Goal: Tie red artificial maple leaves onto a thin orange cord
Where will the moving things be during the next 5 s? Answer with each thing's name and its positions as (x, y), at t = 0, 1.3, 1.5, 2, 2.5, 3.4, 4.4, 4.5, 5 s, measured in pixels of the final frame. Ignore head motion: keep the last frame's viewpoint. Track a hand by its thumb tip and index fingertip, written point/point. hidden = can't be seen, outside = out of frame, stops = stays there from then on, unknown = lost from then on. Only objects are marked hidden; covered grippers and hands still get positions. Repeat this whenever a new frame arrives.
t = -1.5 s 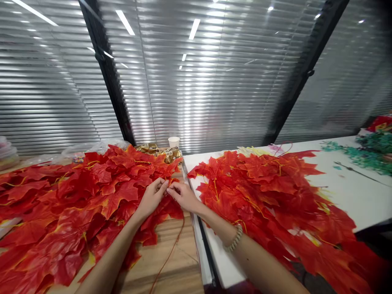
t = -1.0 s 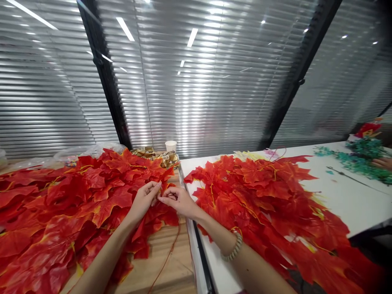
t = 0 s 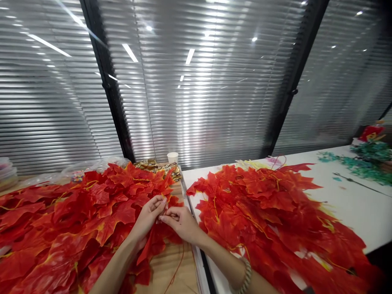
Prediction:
thin orange cord: (183, 245) (179, 245) (181, 243) (181, 243) (182, 241) (178, 192) (181, 240) stops
red artificial maple leaf sprig: (160, 227) (161, 225) (166, 222) (167, 221) (165, 225) (163, 229) (166, 231) stops
left hand: (168, 200)/(166, 203) (166, 200)/(166, 205) (168, 201)/(168, 207) (169, 202)/(169, 210) (170, 202)/(169, 211) (169, 204)/(171, 201) (172, 208)/(172, 207) (171, 208)/(171, 207) (175, 207)/(174, 212)
right hand: (161, 217)/(162, 224) (171, 204)/(177, 217) (171, 203)/(177, 217) (172, 202)/(176, 217) (172, 202)/(177, 216) (182, 188)/(176, 192) (171, 203)/(171, 202) (170, 204)/(170, 203) (173, 201)/(174, 205)

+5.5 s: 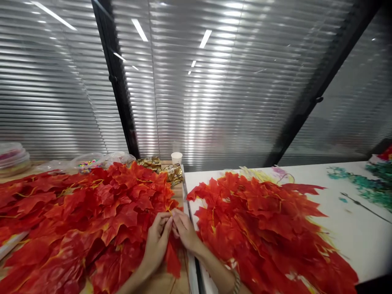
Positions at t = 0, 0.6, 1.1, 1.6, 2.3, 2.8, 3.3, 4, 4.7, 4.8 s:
thin orange cord: (175, 280) (170, 283) (178, 259) (178, 275) hidden hidden (182, 259) (178, 256) (173, 263) (171, 265)
red artificial maple leaf sprig: (171, 249) (169, 249) (172, 259) (169, 241) (168, 208) (168, 214) (168, 237) (167, 238) stops
left hand: (173, 220)/(173, 218) (173, 219)/(174, 218) (179, 226)/(179, 226) (174, 217)/(173, 218) (171, 225)/(170, 213) (171, 221)/(172, 219) (173, 216)/(174, 217) (171, 214)/(173, 210) (167, 209)/(172, 204) (166, 207)/(173, 205)
right hand: (174, 212)/(173, 226) (175, 214)/(171, 229) (179, 223)/(172, 230) (175, 213)/(172, 230) (176, 216)/(170, 217) (175, 215)/(170, 217) (175, 213)/(170, 216) (176, 206)/(173, 207) (184, 201)/(182, 198) (185, 201)/(183, 196)

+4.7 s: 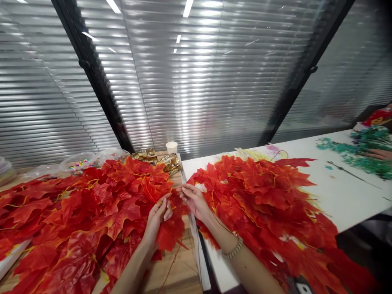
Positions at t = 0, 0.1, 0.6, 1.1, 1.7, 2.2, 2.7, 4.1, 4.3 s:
thin orange cord: (179, 245) (178, 247) (176, 254) (174, 257) (177, 255) (176, 263) (178, 250) (185, 256) (184, 262)
red artificial maple leaf sprig: (170, 227) (170, 227) (171, 228) (169, 229) (168, 228) (166, 234) (170, 224) (169, 227) (169, 230)
left hand: (168, 199)/(172, 194) (167, 197)/(173, 194) (166, 196)/(172, 198) (164, 196)/(170, 196) (165, 198)/(172, 194) (166, 204)/(172, 193) (171, 201)/(173, 192) (154, 197)/(178, 196) (158, 197)/(181, 199)
right hand: (183, 189)/(181, 187) (184, 189)/(182, 185) (194, 182)/(192, 172) (198, 178)/(198, 171) (188, 185)/(185, 182) (197, 184)/(191, 179) (174, 204)/(170, 203) (174, 210)/(167, 210) (174, 214)/(167, 213)

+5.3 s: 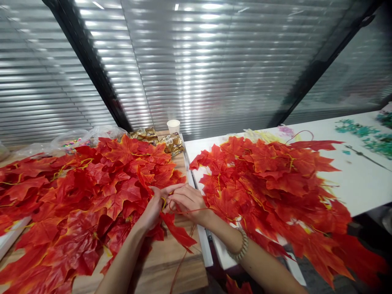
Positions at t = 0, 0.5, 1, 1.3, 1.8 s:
thin orange cord: (187, 249) (185, 253) (189, 245) (189, 244) (190, 241)
right hand: (173, 202)/(168, 202) (175, 202)/(167, 202) (178, 224)/(165, 202) (173, 211)/(165, 201) (173, 199)/(165, 201)

